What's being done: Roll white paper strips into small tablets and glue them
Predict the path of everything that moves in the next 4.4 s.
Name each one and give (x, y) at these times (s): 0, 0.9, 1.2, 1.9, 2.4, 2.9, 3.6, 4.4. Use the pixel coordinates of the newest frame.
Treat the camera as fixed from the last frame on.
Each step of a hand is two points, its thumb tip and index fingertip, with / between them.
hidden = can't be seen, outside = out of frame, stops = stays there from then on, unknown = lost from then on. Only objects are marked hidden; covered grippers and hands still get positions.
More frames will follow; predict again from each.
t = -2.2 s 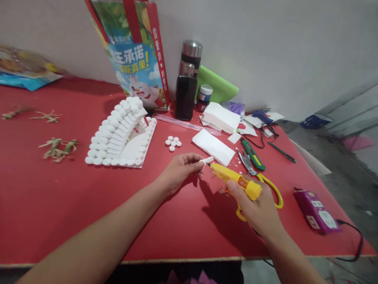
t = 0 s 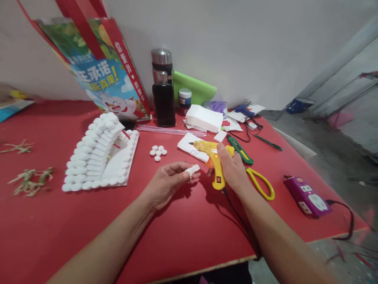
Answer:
yellow hot glue gun: (214, 155) (198, 160) (191, 154) (185, 150) (182, 149) (186, 147) stops
rolled white paper strip: (193, 170) (200, 189) (193, 181) (186, 174) (180, 168) (192, 174) stops
long translucent glue stick: hidden hidden hidden hidden (183, 105) (291, 187) (279, 187) (287, 193)
left hand: (194, 174)/(192, 170) (201, 192)/(199, 186) (194, 183)/(193, 178) (186, 178)/(188, 173) (180, 171)/(182, 165) (193, 177)/(191, 172) stops
right hand: (217, 141)/(212, 168) (198, 156)/(206, 176) (234, 136)/(222, 153) (182, 130)/(183, 132) (200, 116)/(199, 121) (280, 181)/(279, 180) (258, 177)/(256, 174) (260, 181)/(255, 175)

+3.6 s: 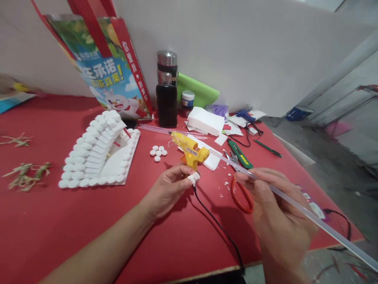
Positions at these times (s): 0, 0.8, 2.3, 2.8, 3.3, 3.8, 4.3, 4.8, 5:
yellow hot glue gun: (190, 151) (190, 151) (195, 164) (200, 170) (199, 169) (199, 167) (198, 166) (222, 142) (221, 152)
rolled white paper strip: (193, 178) (194, 178) (211, 205) (217, 217) (216, 218) (215, 216) (214, 217) (190, 175) (174, 155)
long translucent glue stick: (281, 194) (289, 200) (278, 185) (299, 192) (287, 189) (307, 180) (264, 191) (294, 181) (282, 175)
left hand: (194, 180)/(192, 174) (196, 179)/(193, 174) (216, 208)/(215, 208) (222, 223)/(224, 225) (221, 225)/(225, 226) (220, 224)/(224, 225) (219, 225)/(224, 224) (190, 176)/(190, 174) (177, 158)/(176, 156)
right hand: (259, 182)/(258, 179) (261, 186)/(257, 181) (238, 170)/(240, 167) (241, 175)/(241, 174) (241, 173)/(236, 180) (239, 169)/(236, 176) (217, 175)/(209, 180) (218, 149)/(208, 149) (220, 152)/(210, 160)

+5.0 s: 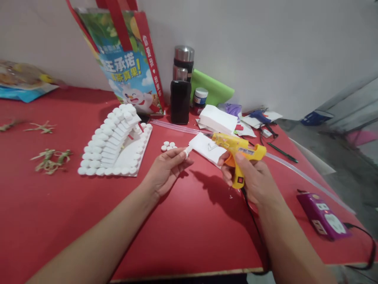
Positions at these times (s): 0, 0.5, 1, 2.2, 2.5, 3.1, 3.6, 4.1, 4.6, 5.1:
yellow hot glue gun: (237, 151) (222, 162) (222, 162) (223, 162) (225, 161) (223, 163) (222, 163) (227, 160) (233, 158) (291, 138)
right hand: (237, 151)/(224, 158) (216, 163)/(213, 178) (213, 166)/(213, 181) (213, 166)/(218, 186) (215, 165)/(219, 186) (212, 167)/(214, 181) (212, 167)/(215, 181) (215, 163)/(216, 178) (219, 161)/(218, 175) (275, 140)/(263, 145)

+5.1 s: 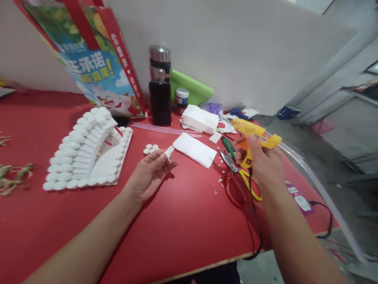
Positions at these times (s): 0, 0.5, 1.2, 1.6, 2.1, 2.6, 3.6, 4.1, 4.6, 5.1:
yellow hot glue gun: (254, 136) (257, 149) (253, 155) stops
rolled white paper strip: (169, 152) (174, 155) (173, 157) (176, 161) (178, 163) (179, 166) stops
long translucent glue stick: (322, 190) (318, 194) (305, 184) stops
left hand: (170, 154)/(169, 153) (175, 158)/(173, 155) (173, 160)/(173, 158) (176, 162)/(177, 161) (180, 164)/(180, 164) (183, 168)/(181, 168) (183, 170)/(181, 166) (183, 170)/(181, 167) (184, 168)/(181, 168) (185, 170)/(180, 169)
right hand: (250, 137)/(241, 142) (248, 148)/(247, 152) (254, 179)/(260, 173) (195, 154)/(187, 151) (190, 158)/(184, 159) (189, 161)/(184, 162) (188, 164)/(184, 165) (187, 165)/(183, 166) (186, 167)/(184, 172) (190, 165)/(184, 171)

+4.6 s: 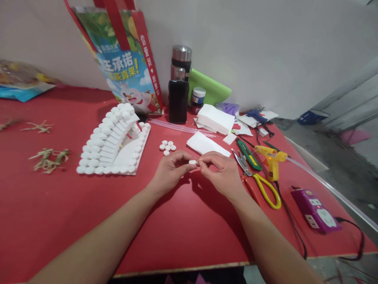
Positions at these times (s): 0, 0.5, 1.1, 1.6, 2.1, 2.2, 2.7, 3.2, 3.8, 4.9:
left hand: (198, 165)/(195, 164) (199, 166)/(194, 166) (199, 166)/(191, 164) (199, 166)/(189, 162) (195, 164)/(193, 162) (193, 165)/(192, 163) (187, 167)/(186, 168) (197, 163)/(187, 160) (197, 167)/(191, 165) (193, 167)/(188, 166)
right hand: (201, 164)/(198, 169) (205, 162)/(199, 167) (204, 162)/(194, 167) (203, 162)/(192, 164) (198, 164)/(189, 163) (195, 166)/(189, 163) (193, 166)/(187, 168) (201, 160)/(199, 159) (197, 165)/(195, 164) (193, 168)/(194, 165)

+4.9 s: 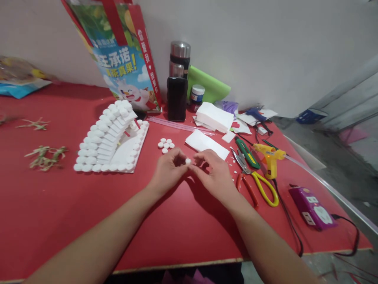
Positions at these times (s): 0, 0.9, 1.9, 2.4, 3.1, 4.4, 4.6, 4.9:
rolled white paper strip: (188, 162) (187, 160) (195, 158) (194, 162) (196, 164) (190, 161) (191, 163) (194, 168)
left hand: (191, 165)/(186, 165) (192, 162)/(184, 162) (195, 165)/(191, 155) (195, 160)/(191, 156) (198, 162)/(194, 156) (193, 158)/(196, 152) (193, 159)/(201, 154) (196, 164)/(205, 159)
right hand: (191, 166)/(192, 163) (195, 162)/(195, 166) (192, 162)/(195, 159) (194, 164)/(193, 163) (195, 167)/(196, 166) (204, 152)/(206, 157) (213, 145)/(213, 161) (201, 152)/(211, 167)

